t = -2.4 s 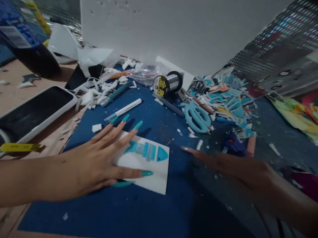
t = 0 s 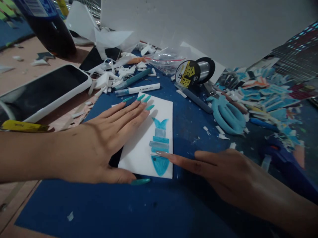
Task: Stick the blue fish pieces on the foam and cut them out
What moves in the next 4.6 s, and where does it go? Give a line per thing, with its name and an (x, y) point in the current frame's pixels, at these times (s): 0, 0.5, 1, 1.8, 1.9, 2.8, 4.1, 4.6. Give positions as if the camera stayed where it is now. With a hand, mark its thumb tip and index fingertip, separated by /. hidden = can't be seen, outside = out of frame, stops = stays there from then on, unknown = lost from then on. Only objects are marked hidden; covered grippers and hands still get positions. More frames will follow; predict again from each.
left hand: (132, 174)/(150, 112) (135, 172)/(148, 109) (131, 173)/(149, 112) (149, 179)/(153, 109) (148, 176)/(151, 107) (143, 172)/(153, 111) stops
right hand: (202, 159)/(163, 150) (213, 162)/(165, 154) (220, 163)/(167, 154) (216, 164)/(163, 157) (214, 162)/(163, 156) (211, 160)/(162, 154) (216, 160)/(169, 158) (221, 162)/(171, 159)

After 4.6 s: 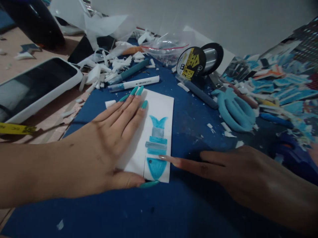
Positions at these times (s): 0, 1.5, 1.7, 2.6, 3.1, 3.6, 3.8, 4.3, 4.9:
thin metal craft blade: (161, 158) (163, 152) (159, 152) (160, 154) (158, 153) (156, 151) (155, 152) (155, 155) (155, 155)
left hand: (141, 176)/(151, 110) (146, 183)/(149, 108) (146, 184)/(147, 107) (148, 185)/(146, 108) (141, 181)/(148, 109) (142, 183)/(147, 109) (141, 187)/(147, 108) (149, 184)/(148, 106) (146, 181)/(148, 110)
right hand: (226, 164)/(171, 160) (214, 167)/(167, 154) (213, 166)/(165, 153) (216, 171)/(165, 155) unknown

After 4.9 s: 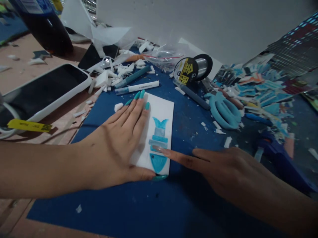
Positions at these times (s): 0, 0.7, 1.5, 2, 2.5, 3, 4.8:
thin metal craft blade: (157, 151) (161, 151) (167, 143) (157, 143) stops
left hand: (150, 171)/(151, 111) (150, 170)/(154, 110) (149, 173)/(152, 110) (150, 174)/(152, 109) (151, 174)/(151, 108) (151, 173)/(153, 109) (152, 180)/(151, 109)
right hand: (212, 160)/(163, 152) (213, 160)/(170, 154) (209, 155)/(171, 143) (198, 152)/(160, 143) (200, 151)/(161, 144) (199, 151)/(160, 144) (210, 155)/(159, 144)

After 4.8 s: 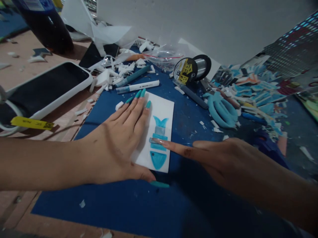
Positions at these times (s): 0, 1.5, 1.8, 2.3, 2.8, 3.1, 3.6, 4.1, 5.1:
thin metal craft blade: (158, 141) (159, 143) (160, 144) (169, 146) (174, 142) (157, 142) stops
left hand: (153, 176)/(152, 108) (150, 168)/(154, 109) (150, 168)/(155, 110) (150, 169)/(156, 111) (152, 167)/(154, 109) (153, 172)/(153, 109) (152, 172)/(153, 108) (155, 170)/(152, 108) (150, 169)/(153, 109)
right hand: (208, 152)/(159, 142) (203, 151)/(165, 143) (205, 153)/(166, 143) (215, 155)/(174, 146) (216, 152)/(180, 139) (196, 149)/(159, 142) (197, 152)/(160, 143) (203, 151)/(156, 142) (206, 150)/(162, 143)

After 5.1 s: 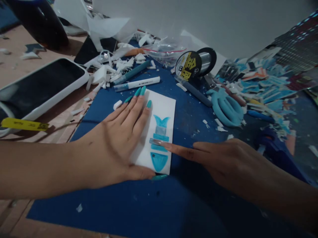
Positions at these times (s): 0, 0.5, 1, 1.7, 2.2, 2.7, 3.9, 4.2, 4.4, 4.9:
thin metal craft blade: (157, 143) (174, 147) (167, 134) (161, 137) (161, 137) (161, 137) (160, 137) stops
right hand: (209, 151)/(163, 143) (228, 158)/(180, 147) (206, 147)/(172, 136) (197, 145)/(160, 136) (196, 145)/(159, 135) (196, 145)/(158, 136) (203, 146)/(157, 135) (205, 146)/(154, 135) (204, 144)/(154, 135) (202, 145)/(155, 136)

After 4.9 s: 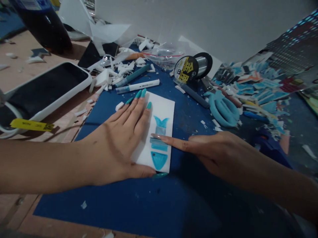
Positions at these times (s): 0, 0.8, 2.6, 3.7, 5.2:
thin metal craft blade: (158, 137) (160, 138) (169, 135) (160, 139) (157, 138)
left hand: (152, 169)/(153, 108) (151, 170)/(152, 110) (149, 172)/(154, 112) (149, 178)/(152, 115) (150, 177)/(151, 115)
right hand: (200, 144)/(155, 136) (202, 145)/(160, 138) (206, 147)/(174, 135) (198, 146)/(162, 140) (200, 145)/(159, 140)

